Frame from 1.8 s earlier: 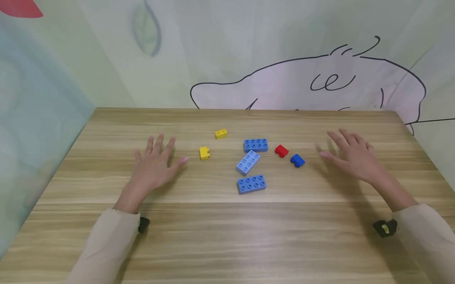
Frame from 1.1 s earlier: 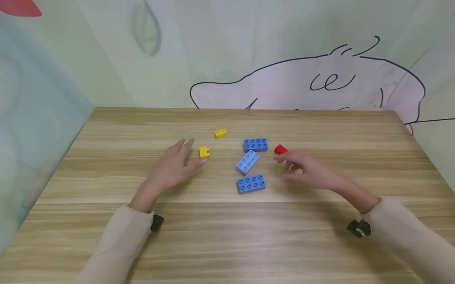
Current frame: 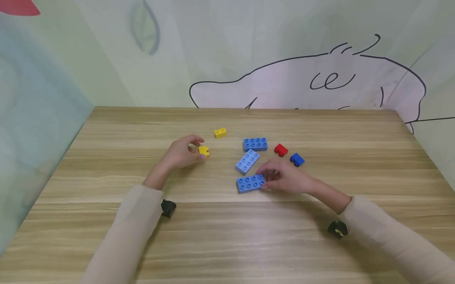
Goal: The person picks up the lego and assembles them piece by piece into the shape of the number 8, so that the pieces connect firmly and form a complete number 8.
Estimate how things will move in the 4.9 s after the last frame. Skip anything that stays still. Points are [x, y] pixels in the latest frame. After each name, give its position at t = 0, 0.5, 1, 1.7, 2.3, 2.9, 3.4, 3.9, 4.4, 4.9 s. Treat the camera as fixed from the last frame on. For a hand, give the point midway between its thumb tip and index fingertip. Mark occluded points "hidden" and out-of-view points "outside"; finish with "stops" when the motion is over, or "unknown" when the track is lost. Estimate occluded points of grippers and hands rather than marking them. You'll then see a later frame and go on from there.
small yellow brick: [204, 151] [204, 151] [204, 152] [222, 158] [242, 176] [243, 178] stops
left hand: [196, 149] [197, 151] [198, 152] [215, 158] [234, 175] [235, 179] stops
right hand: [251, 180] [251, 180] [252, 181] [252, 181] [251, 180] [251, 181] [252, 180] [252, 181] [255, 177] [286, 157]

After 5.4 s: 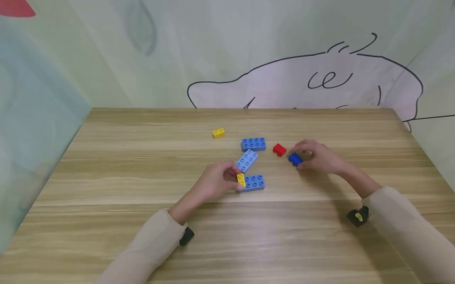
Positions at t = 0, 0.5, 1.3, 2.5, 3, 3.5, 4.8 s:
small dark blue brick: [295, 159] [295, 159] [271, 169] [260, 177] stops
right hand: [283, 161] [283, 160] [261, 169] [253, 178] stops

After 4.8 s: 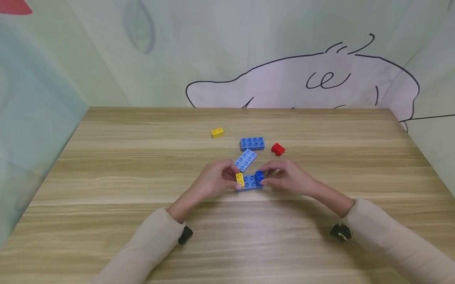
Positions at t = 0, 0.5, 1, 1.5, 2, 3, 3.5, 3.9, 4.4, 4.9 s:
long light blue brick: [245, 160] [245, 160] [244, 159] [247, 162] [249, 163] [251, 173] stops
right hand: [251, 177] [250, 166] [241, 156] [241, 159] [246, 161] [250, 172] [250, 174] stops

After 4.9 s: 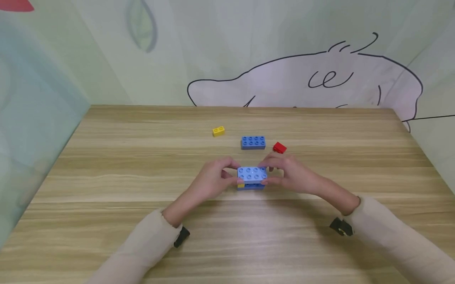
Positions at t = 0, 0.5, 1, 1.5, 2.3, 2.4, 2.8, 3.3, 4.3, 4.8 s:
small red brick: [279, 148] [279, 148] [279, 148] [279, 148] [280, 151] [280, 150] [280, 151] [275, 153] [264, 171] [263, 171]
right hand: [250, 176] [251, 176] [252, 174] [271, 149] [268, 152] [268, 152] [268, 153] [265, 154] [256, 172] [255, 171]

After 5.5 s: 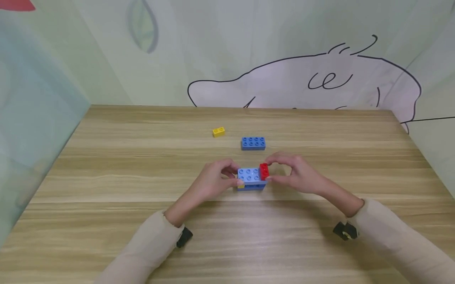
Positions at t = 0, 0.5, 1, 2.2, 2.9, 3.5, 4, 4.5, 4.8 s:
small yellow brick: [218, 132] [218, 132] [218, 132] [220, 132] [225, 134] [225, 140] [237, 155] [241, 172] [241, 173]
left hand: [233, 177] [233, 177] [234, 175] [209, 133] [218, 133] [218, 141] [229, 155] [234, 171] [235, 172]

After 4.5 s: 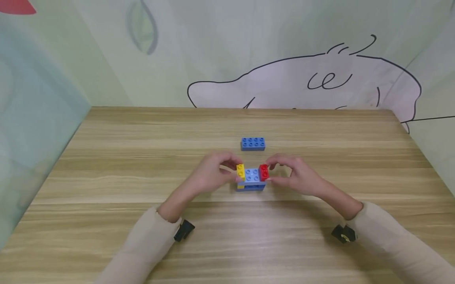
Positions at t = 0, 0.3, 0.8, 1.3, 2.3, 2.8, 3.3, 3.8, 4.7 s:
long blue brick: [253, 144] [253, 144] [253, 144] [253, 144] [253, 144] [253, 144] [253, 144] [257, 149] [259, 162]
right hand: [257, 173] [257, 173] [257, 173] [257, 173] [257, 171] [258, 146] [253, 144] [257, 152] [263, 164]

